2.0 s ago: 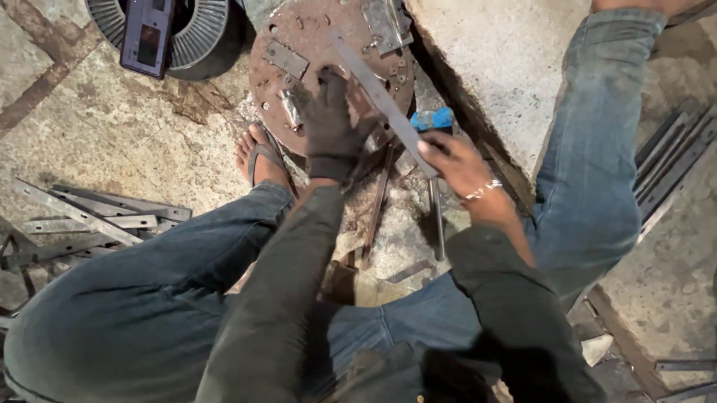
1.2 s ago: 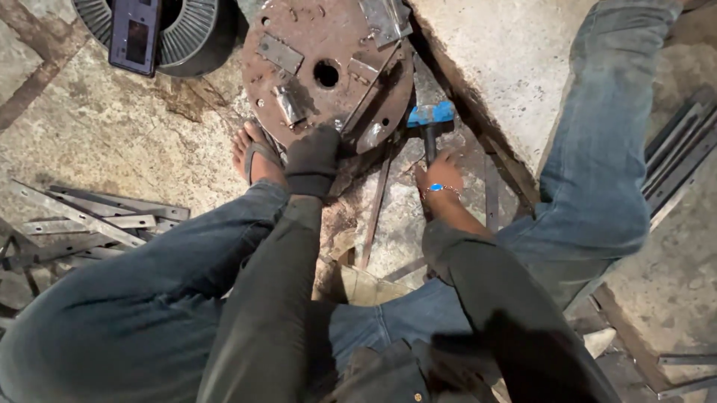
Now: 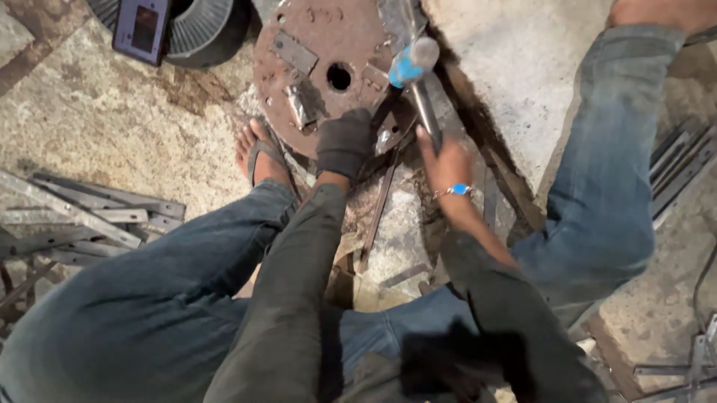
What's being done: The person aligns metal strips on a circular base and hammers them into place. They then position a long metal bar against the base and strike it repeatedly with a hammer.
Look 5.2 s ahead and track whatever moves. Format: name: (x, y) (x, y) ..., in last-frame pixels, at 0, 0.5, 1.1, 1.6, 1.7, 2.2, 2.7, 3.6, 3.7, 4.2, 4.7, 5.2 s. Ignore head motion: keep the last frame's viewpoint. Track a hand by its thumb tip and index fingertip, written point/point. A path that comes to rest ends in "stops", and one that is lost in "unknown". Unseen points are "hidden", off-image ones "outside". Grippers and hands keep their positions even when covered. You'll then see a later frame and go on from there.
hammer with blue head: (423, 101) (420, 108) (420, 104) (426, 103) (437, 96) (442, 97) (447, 98) (418, 113) (424, 108) (441, 106) (482, 109) (464, 155)
left hand: (369, 127)/(363, 124) (356, 139)/(351, 128) (356, 142)/(347, 137) (365, 126)/(362, 123) (369, 130)/(362, 126) (360, 143)/(355, 141) (348, 151)/(348, 148) (372, 127)/(365, 125) (372, 129)/(364, 125) (358, 139)/(351, 134) (345, 151)/(345, 140) (377, 156)/(364, 155)
right hand: (429, 132)/(442, 140) (416, 138)/(434, 141) (428, 132)/(444, 133) (420, 136)/(438, 137) (426, 138)/(445, 136) (429, 132)/(446, 135) (431, 129)/(451, 134) (417, 142)/(435, 154) (415, 142)/(431, 154) (424, 132)/(444, 138) (446, 136)/(456, 143) (455, 175)/(472, 175)

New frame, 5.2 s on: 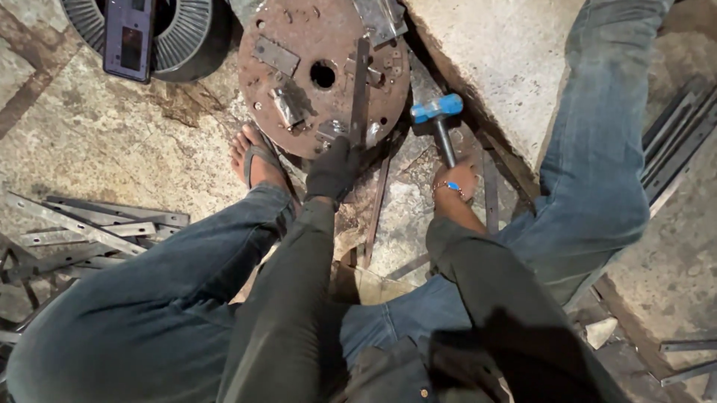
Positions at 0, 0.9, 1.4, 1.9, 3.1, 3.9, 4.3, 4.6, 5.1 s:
flat grey metal strip with slotted holes: (360, 101) (452, 136) (463, 131) (456, 138) (434, 140) stops
hammer with blue head: (444, 139) (461, 121) stops
long rusty metal bar: (378, 206) (388, 167) (391, 170) (417, 139) (420, 144) stops
left hand: (359, 149)/(347, 149) (405, 171)/(386, 171) (398, 178)/(383, 175) (427, 141)/(419, 131) (417, 104)/(420, 99) stops
right hand: (447, 161)/(464, 159) (452, 125)/(450, 122) (459, 133)/(472, 114) (456, 134)/(467, 116) (435, 134)/(442, 117) (433, 136)/(441, 118) (432, 135)/(438, 117) (429, 136)/(435, 120) (432, 137)/(436, 125)

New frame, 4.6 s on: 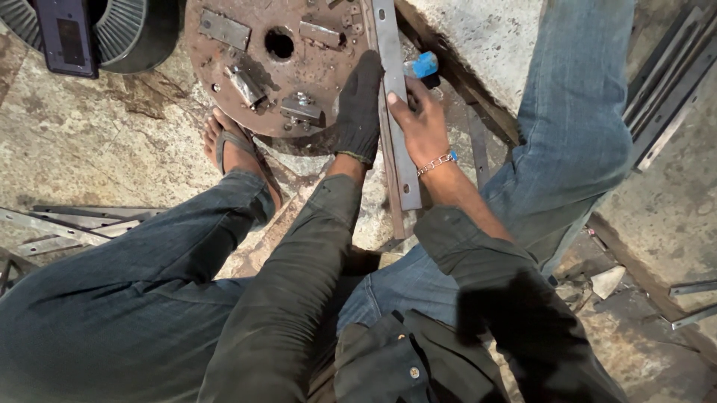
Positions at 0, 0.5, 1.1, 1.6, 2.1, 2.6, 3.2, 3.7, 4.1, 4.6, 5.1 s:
long rusty metal bar: (383, 115) (384, 111) (385, 111) (386, 111) (385, 110) (382, 104) (376, 103) (381, 107) (383, 112) stops
left hand: (372, 64)/(373, 52) (374, 66)/(375, 53) (374, 67)/(375, 54) (372, 63)/(376, 53) (372, 65)/(374, 54) (373, 72)/(373, 56) (359, 50)/(382, 58) (367, 60)/(370, 47) stops

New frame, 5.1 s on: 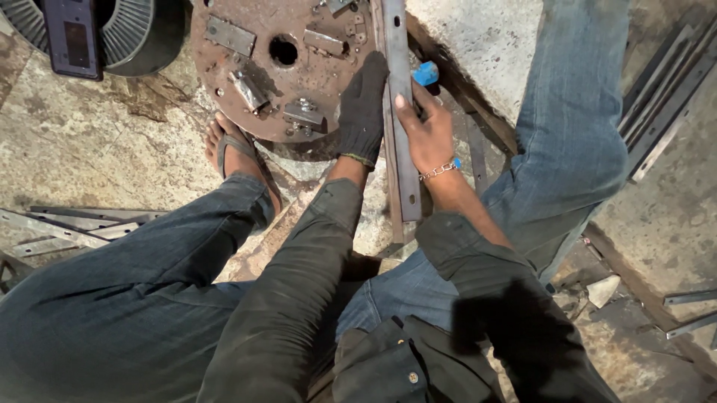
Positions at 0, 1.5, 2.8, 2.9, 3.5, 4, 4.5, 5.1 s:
right hand: (397, 100)/(402, 79) (398, 97)/(402, 76) (399, 97)/(404, 91) (398, 95)/(404, 90) (400, 96)/(404, 95) (401, 93)/(404, 88) (399, 95)/(403, 90) (397, 96)/(401, 93)

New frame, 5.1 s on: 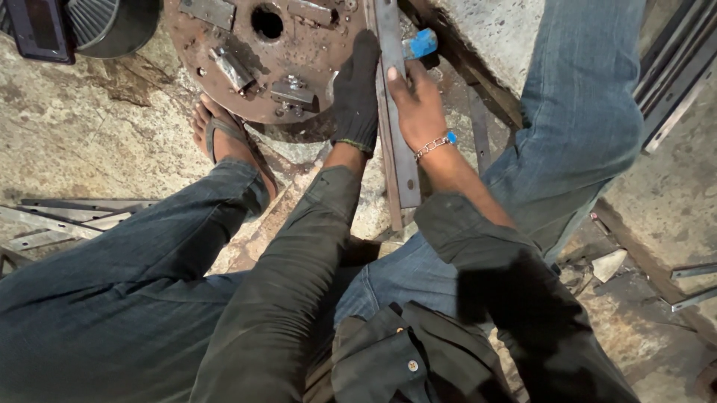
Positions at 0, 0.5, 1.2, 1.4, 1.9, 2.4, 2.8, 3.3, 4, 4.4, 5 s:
flat grey metal strip with slotted holes: (397, 94) (399, 94) (378, 88) (364, 83) (352, 78) (299, 46) (288, 47) (296, 36) (291, 41) (296, 50) (295, 38)
hammer with blue head: (420, 53) (420, 53) (420, 53) (420, 53) (420, 53) (403, 85) (407, 77) (412, 42) (348, 33) (353, 22) (367, 24)
long rusty metal bar: (383, 107) (387, 104) (369, 150) (398, 152) (348, 159) stops
left hand: (367, 47)/(368, 33) (370, 49)/(376, 39) (371, 129)/(364, 132) (370, 145)/(360, 142) (331, 114)/(320, 110) (284, 98)/(275, 92) (289, 102)/(277, 98) (282, 83)/(280, 80) (293, 89)/(263, 44) (276, 97)/(263, 60) (287, 77)/(271, 39)
right hand: (389, 72)/(394, 68) (394, 75)/(396, 68) (368, 95)/(369, 71) (370, 95)/(365, 79) (358, 91)/(348, 74) (392, 67)/(414, 57) (392, 68)/(414, 67) (403, 68)/(424, 78) (338, 56)/(371, 57) (337, 52)/(373, 55) (336, 59)/(370, 47)

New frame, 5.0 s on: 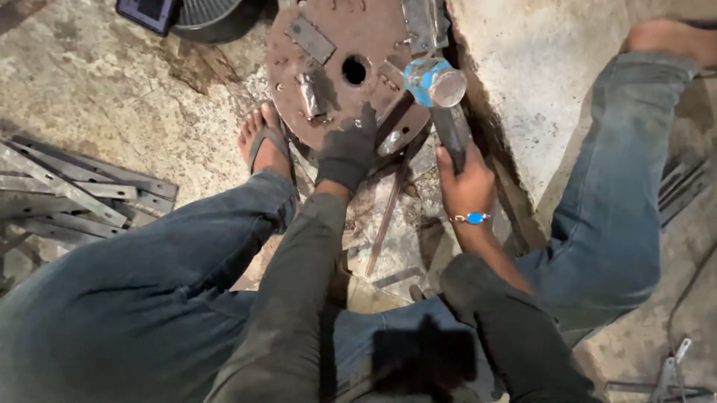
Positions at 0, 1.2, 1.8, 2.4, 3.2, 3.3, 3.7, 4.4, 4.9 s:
flat grey metal strip with slotted holes: (388, 111) (387, 112) (391, 114) (398, 117) (392, 116) (393, 113) (402, 103) (395, 120) (392, 123)
hammer with blue head: (448, 121) (442, 113) (453, 130) (444, 119) (448, 118) (452, 116) (462, 115) (466, 114) (456, 130)
left hand: (368, 138)/(367, 104) (355, 151)/(355, 118) (368, 137)/(371, 105) (377, 142)/(375, 108) (363, 149)/(367, 114) (367, 144)/(370, 108) (382, 130)/(385, 94) (358, 158)/(367, 128) (363, 153)/(370, 118)
right hand: (438, 149)/(459, 145) (437, 140)/(457, 148) (434, 160)/(452, 166) (448, 144)/(466, 146) (446, 142)/(464, 149) (445, 145)/(465, 151) (449, 145)/(466, 144) (450, 144)/(466, 150) (443, 158)/(460, 169)

